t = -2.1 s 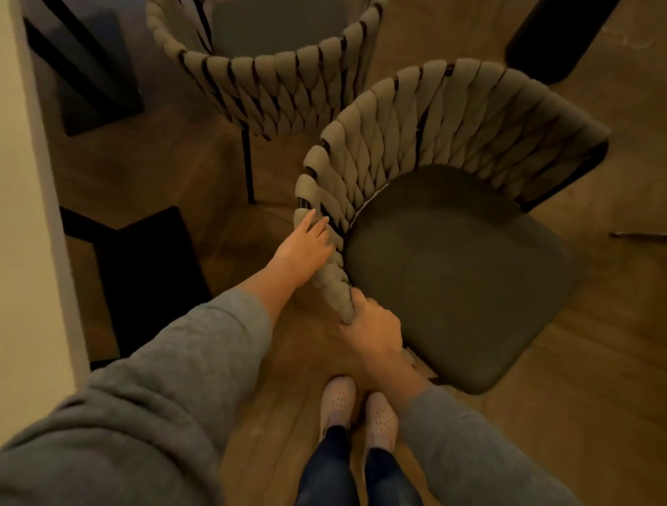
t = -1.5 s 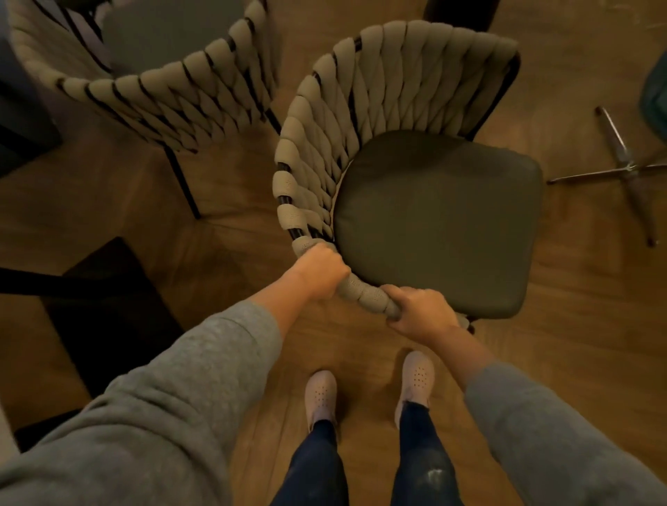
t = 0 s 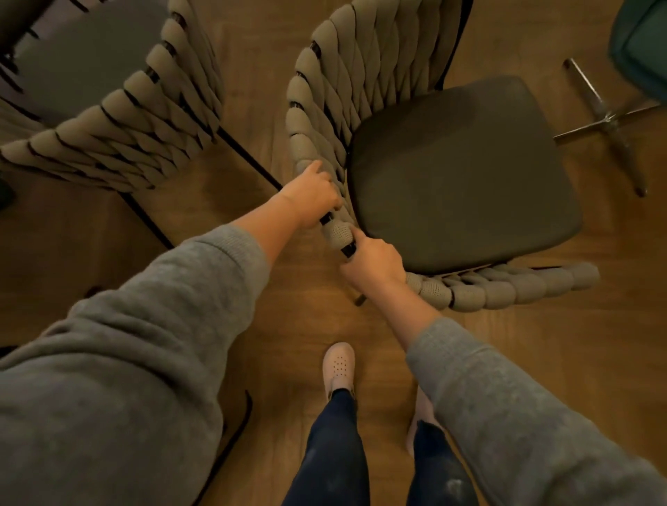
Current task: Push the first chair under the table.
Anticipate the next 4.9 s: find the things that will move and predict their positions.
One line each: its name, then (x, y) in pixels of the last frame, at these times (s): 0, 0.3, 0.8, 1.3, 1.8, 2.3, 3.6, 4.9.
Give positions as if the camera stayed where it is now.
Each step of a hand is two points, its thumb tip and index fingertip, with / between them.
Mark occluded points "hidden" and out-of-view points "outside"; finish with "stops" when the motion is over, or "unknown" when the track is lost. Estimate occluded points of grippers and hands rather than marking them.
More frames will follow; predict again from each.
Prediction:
woven-back chair with olive-gray seat: (438, 177) (450, 216) (491, 347) (499, 419) (474, 351) (429, 266) (526, 327) (505, 388)
left hand: (319, 209)/(337, 200) (341, 271)/(351, 259) (416, 459)/(418, 434) outside/(423, 493) (374, 450)/(387, 415) (402, 394)/(408, 360) (565, 453)/(547, 417) (599, 448)/(556, 419)
right hand: (350, 257)/(350, 222) (377, 320)/(373, 283) (475, 495)/(447, 441) outside (500, 499)/(476, 456) (514, 371)/(484, 355) (651, 362)/(607, 362) (576, 317)/(554, 323)

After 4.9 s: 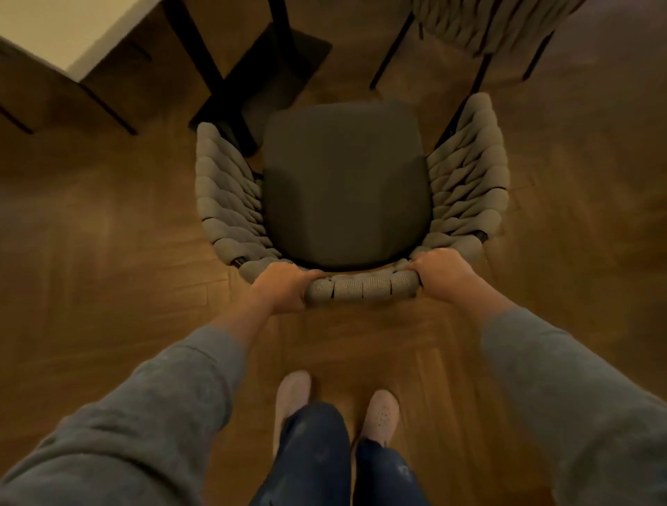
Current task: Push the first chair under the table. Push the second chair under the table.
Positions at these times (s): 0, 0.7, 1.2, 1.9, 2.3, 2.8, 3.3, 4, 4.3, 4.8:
woven-back chair with olive-gray seat: (349, 198) (307, 121) (301, 86) (298, 74) (294, 70) (293, 62) (279, 51) (261, 36) (259, 37) (306, 10)
left hand: (315, 296)/(329, 268) (318, 185)/(320, 176) (338, 129)/(335, 125) (336, 117)/(328, 98) (333, 112)/(323, 95) (338, 94)/(330, 86) (305, 84)/(308, 74) (284, 61)/(286, 54) (294, 75)/(291, 66) outside
right hand: (414, 274)/(402, 268) (401, 133)/(389, 140) (398, 72)/(385, 83) (392, 54)/(384, 65) (387, 43)/(379, 55) (387, 27)/(374, 38) (371, 20)/(356, 30) outside/(330, 10) outside/(325, 5) outside

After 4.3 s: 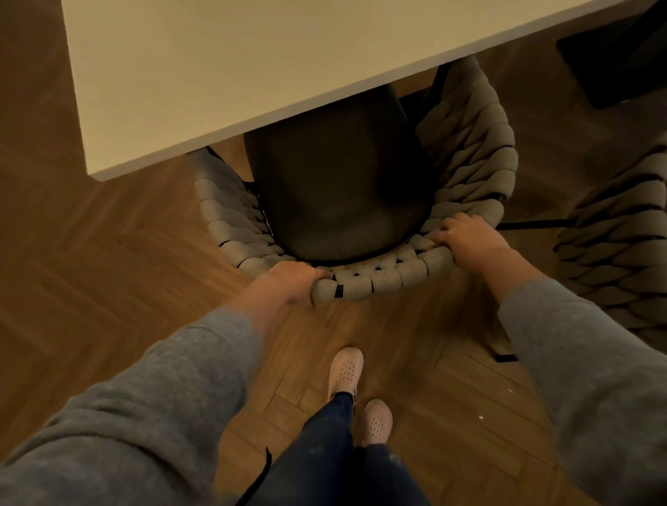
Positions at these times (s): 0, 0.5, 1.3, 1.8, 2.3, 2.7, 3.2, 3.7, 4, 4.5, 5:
woven-back chair with olive-gray seat: (347, 188) (368, 186) stops
woven-back chair with olive-gray seat: (620, 245) (620, 245) outside outside outside outside outside outside outside outside outside
left hand: (318, 304)/(331, 277) (512, 252)/(508, 223) (638, 218)/(655, 228) outside outside outside outside outside outside outside outside
right hand: (450, 249)/(423, 232) (560, 270)/(612, 226) (659, 311)/outside outside outside outside outside outside outside outside outside

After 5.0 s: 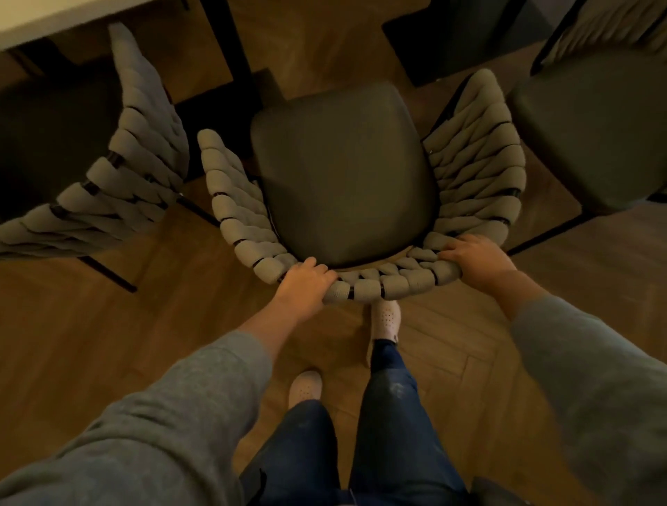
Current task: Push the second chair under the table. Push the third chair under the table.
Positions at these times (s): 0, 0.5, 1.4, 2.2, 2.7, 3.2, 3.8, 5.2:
woven-back chair with olive-gray seat: (352, 191) (347, 150) (325, 111) (298, 74) (288, 60) (288, 61) (473, 36) (473, 36)
woven-back chair with olive-gray seat: (599, 115) (599, 115) (599, 115) (599, 115) (599, 115) (599, 115) (599, 115) (630, 96)
left hand: (327, 292)/(336, 272) (342, 239)/(345, 225) (322, 190)/(325, 182) (275, 152)/(282, 141) (260, 133)/(268, 122) (266, 144)/(271, 129) (478, 125)/(483, 70) outside
right hand: (454, 266)/(434, 257) (453, 197)/(433, 194) (431, 151)/(414, 148) (388, 108)/(383, 110) (371, 94)/(366, 96) (370, 97)/(349, 72) (547, 95)/(558, 50) outside

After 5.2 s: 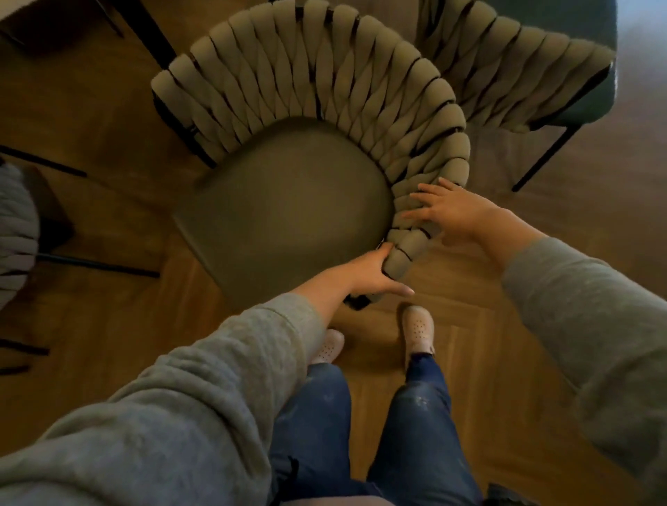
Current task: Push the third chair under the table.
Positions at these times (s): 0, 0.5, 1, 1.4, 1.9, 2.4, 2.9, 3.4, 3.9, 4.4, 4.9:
woven-back chair with olive-gray seat: (307, 183) (310, 191) (260, 169) (226, 158) (217, 161) (223, 165) (271, 182) (304, 197) (259, 167) (213, 147) (191, 139)
left hand: (414, 291)/(390, 243) (411, 258)/(403, 230) (316, 257)/(315, 233) (242, 257)/(249, 234) (335, 114)/(303, 133) (343, 142)/(317, 124) (386, 213)/(367, 195) (409, 273)/(399, 249) (300, 260)/(300, 233) (217, 246)/(222, 228) (215, 245)/(214, 227)
right hand: (440, 234)/(402, 210) (457, 167)/(427, 167) (378, 179)/(372, 176) (324, 204)/(302, 192) (347, 66)/(304, 81) (330, 70)/(311, 76) (401, 141)/(378, 138) (449, 169)/(408, 167) (376, 156)/(370, 158) (316, 158)/(314, 160) (300, 143)/(296, 152)

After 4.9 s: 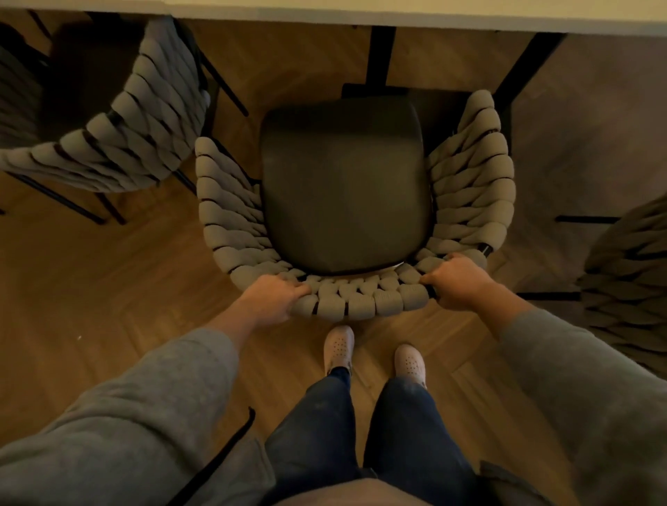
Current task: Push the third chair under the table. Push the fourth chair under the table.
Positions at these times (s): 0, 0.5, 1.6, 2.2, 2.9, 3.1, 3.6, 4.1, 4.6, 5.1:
woven-back chair with olive-gray seat: (349, 201) (356, 174) (369, 92) (378, 90) stops
woven-back chair with dark green seat: (628, 282) (628, 282) (628, 282) (628, 282) (628, 282) (628, 282) outside outside outside outside
left hand: (302, 311)/(312, 291) (314, 277)/(321, 259) (306, 173)/(321, 168) (407, 187)/(418, 159) (653, 228)/outside outside outside outside outside outside
right hand: (433, 287)/(423, 286) (441, 255)/(430, 253) (426, 194)/(418, 190) (458, 204)/(482, 160) outside outside outside outside outside outside

